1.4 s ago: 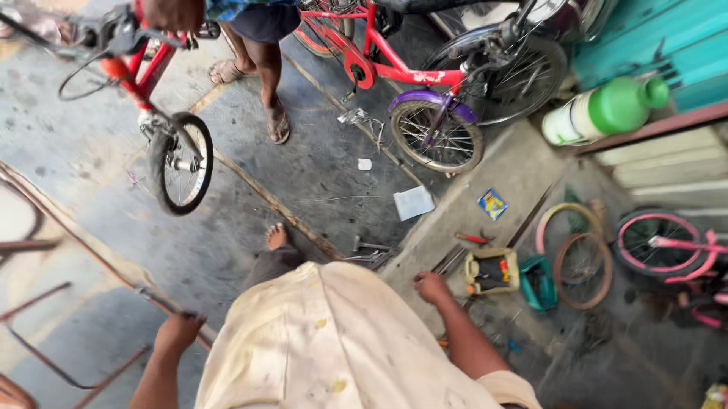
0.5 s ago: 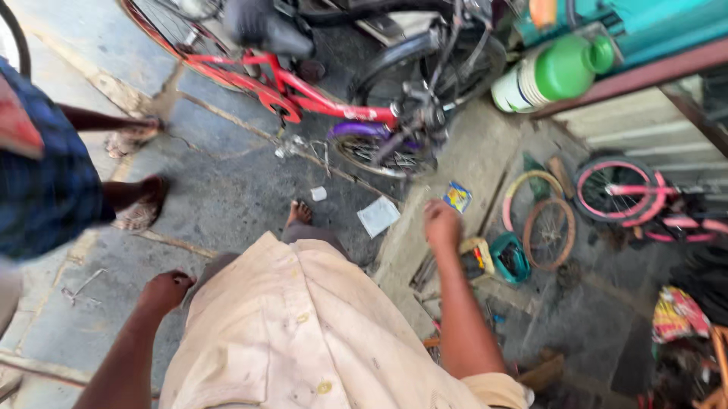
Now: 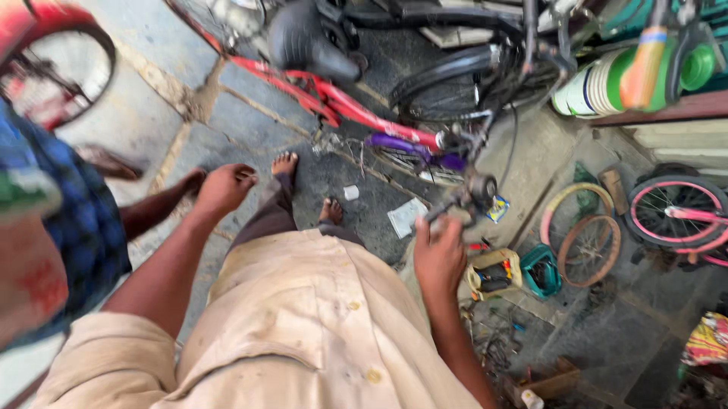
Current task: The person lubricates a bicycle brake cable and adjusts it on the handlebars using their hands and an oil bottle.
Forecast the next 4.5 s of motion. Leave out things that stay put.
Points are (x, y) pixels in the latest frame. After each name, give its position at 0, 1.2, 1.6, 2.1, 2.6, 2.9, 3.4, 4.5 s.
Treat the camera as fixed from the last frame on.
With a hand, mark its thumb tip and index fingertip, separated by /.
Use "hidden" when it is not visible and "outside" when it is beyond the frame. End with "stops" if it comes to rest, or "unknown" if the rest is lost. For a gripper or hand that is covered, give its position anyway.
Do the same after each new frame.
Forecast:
red bicycle with purple fender: (358, 114) (346, 138) (335, 159) (315, 206) (293, 280) (279, 287) (288, 296) (281, 292)
left hand: (256, 180)/(251, 173) (279, 91)/(258, 85) (267, 148)/(246, 143) (235, 243)/(215, 239) (200, 326)/(183, 320) (188, 349)/(179, 344) (186, 343)/(171, 334) outside/(204, 404)
right hand: (420, 220)/(445, 218) (384, 285)/(373, 298) (408, 312)/(399, 322) (400, 342)/(398, 352) outside outside outside (353, 401)/(369, 384)

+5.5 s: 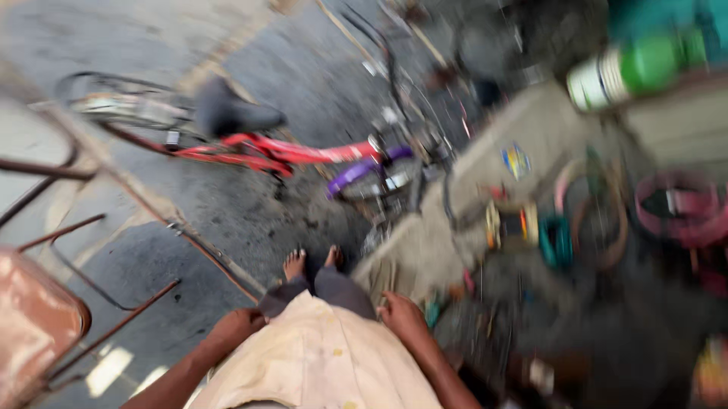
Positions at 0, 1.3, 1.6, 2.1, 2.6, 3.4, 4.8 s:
brake cable: hidden (397, 196) (397, 196) (397, 196) (397, 196) (397, 196) (371, 239)
left hand: (268, 319)/(263, 318) (287, 255)/(288, 241) (301, 246)/(298, 227) unknown
right hand: (378, 306)/(383, 290) (402, 303)/(402, 304) (409, 286)/(415, 288) (413, 269)/(425, 265) (409, 268)/(423, 264) (426, 224)/(428, 218) (370, 235)/(363, 230)

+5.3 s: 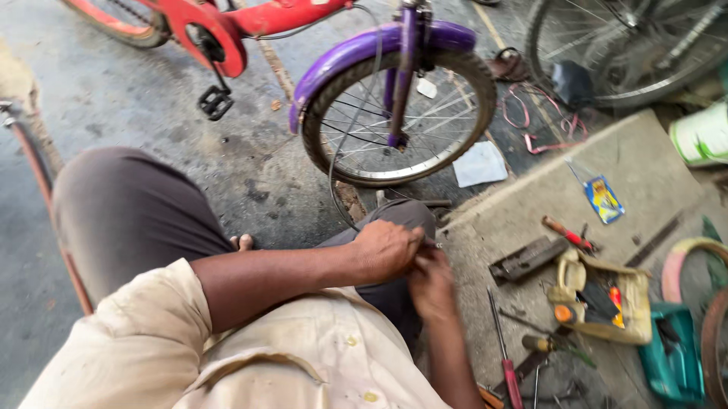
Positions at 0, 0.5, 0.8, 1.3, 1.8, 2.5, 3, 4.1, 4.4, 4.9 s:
brake cable: (392, 233) (428, 246) (430, 254) (408, 233) (412, 229) (413, 233) (419, 233) (410, 224) (409, 229) (435, 247)
left hand: (418, 247)/(415, 242) (417, 247)/(418, 242) (426, 258)/(426, 249) (407, 234)/(398, 232) (417, 231)/(413, 223) (419, 234)/(418, 230) (425, 233)/(423, 229) (419, 223)/(421, 226) (417, 231)/(421, 231) (442, 247)/(440, 248)
right hand: (422, 256)/(413, 234) (499, 230)/(489, 228) (481, 229)/(478, 226) (451, 213)/(445, 215) (436, 214)/(432, 215) (505, 216)/(495, 217) (448, 224)/(445, 221) (537, 244)/(487, 220) (499, 243)/(488, 225) (494, 227)/(485, 230)

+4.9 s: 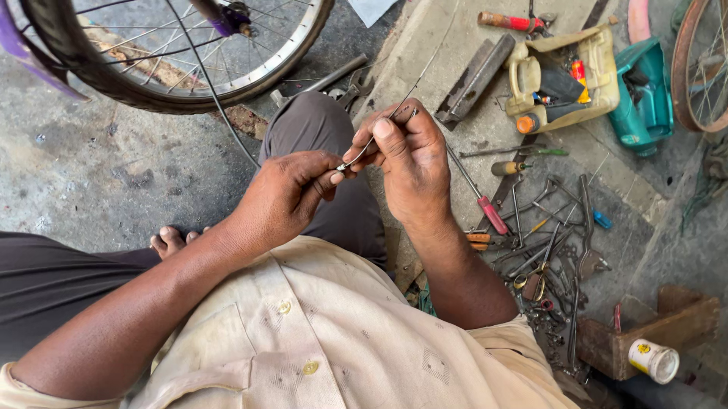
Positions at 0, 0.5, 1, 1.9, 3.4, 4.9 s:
brake cable: (341, 167) (354, 151) (352, 116) (372, 108) (373, 116) (374, 115)
oil bottle with green nozzle: (506, 168) (506, 168) (513, 156) (492, 134) (462, 138) (464, 141)
left hand: (338, 178)/(340, 176) (349, 160)/(353, 156) (347, 129)/(356, 125) (365, 121)/(372, 109) (365, 129)/(374, 118) (364, 129)/(371, 120)
right hand: (385, 125)/(378, 131) (405, 125)/(396, 127) (490, 166)/(517, 166) (504, 155)/(518, 120) (449, 153)/(492, 122) (449, 159)/(498, 122)

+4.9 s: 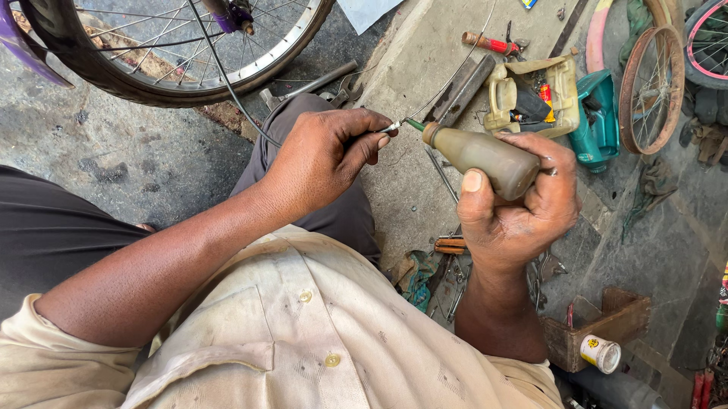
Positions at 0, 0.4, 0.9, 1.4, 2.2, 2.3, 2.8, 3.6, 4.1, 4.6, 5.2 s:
oil bottle with green nozzle: (483, 158) (486, 159) (487, 159) (489, 162) (507, 173) (507, 177) (506, 181) (512, 176) stops
left hand: (383, 139)/(388, 130) (383, 140)/(390, 131) (382, 139)/(389, 131) (382, 140)/(389, 131) (398, 140)/(403, 134) (400, 140)/(404, 135) (396, 142)/(403, 135) (396, 144)/(408, 94) (395, 142)/(397, 91) stops
right hand: (476, 174)/(514, 143) (476, 177)/(517, 146) (479, 178)/(520, 146) (479, 182)/(522, 147) (495, 199)/(538, 163) (495, 195)/(540, 165) (485, 203)/(542, 169) (504, 199)/(546, 166) (503, 198)/(548, 162) (501, 201)/(549, 162) (501, 205)/(547, 165)

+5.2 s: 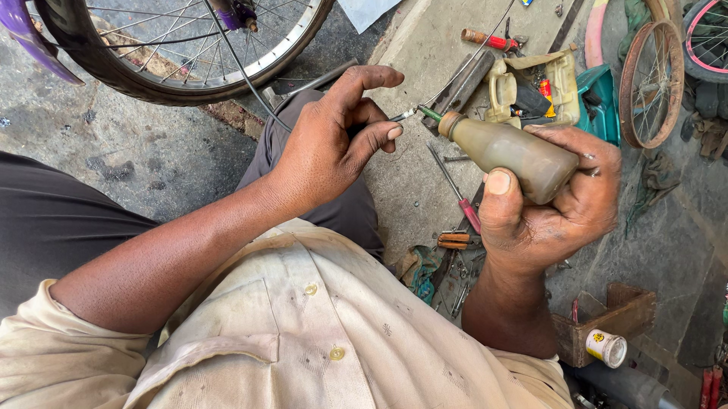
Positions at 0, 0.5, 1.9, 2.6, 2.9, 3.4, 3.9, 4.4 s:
brake cable: (404, 115) (404, 113) (385, 103) (378, 97) (382, 92) (384, 88) (376, 87) (384, 97)
oil bottle with green nozzle: (513, 153) (513, 151) (509, 114) (491, 107) (506, 100) (503, 96) (505, 93) (484, 139)
left hand: (396, 131)/(396, 78) (394, 129)/(395, 78) (377, 119)/(368, 113) (373, 112)/(362, 109) (378, 105)/(366, 103) (378, 103)/(368, 101) (368, 107)/(361, 106) (377, 112)/(365, 111)
right hand: (503, 181)/(547, 144) (503, 178)/(546, 144) (541, 126)/(510, 114) (529, 120)/(501, 115) (529, 112)/(498, 113) (526, 112)/(495, 108) (543, 110)/(522, 99) (478, 156)/(521, 118)

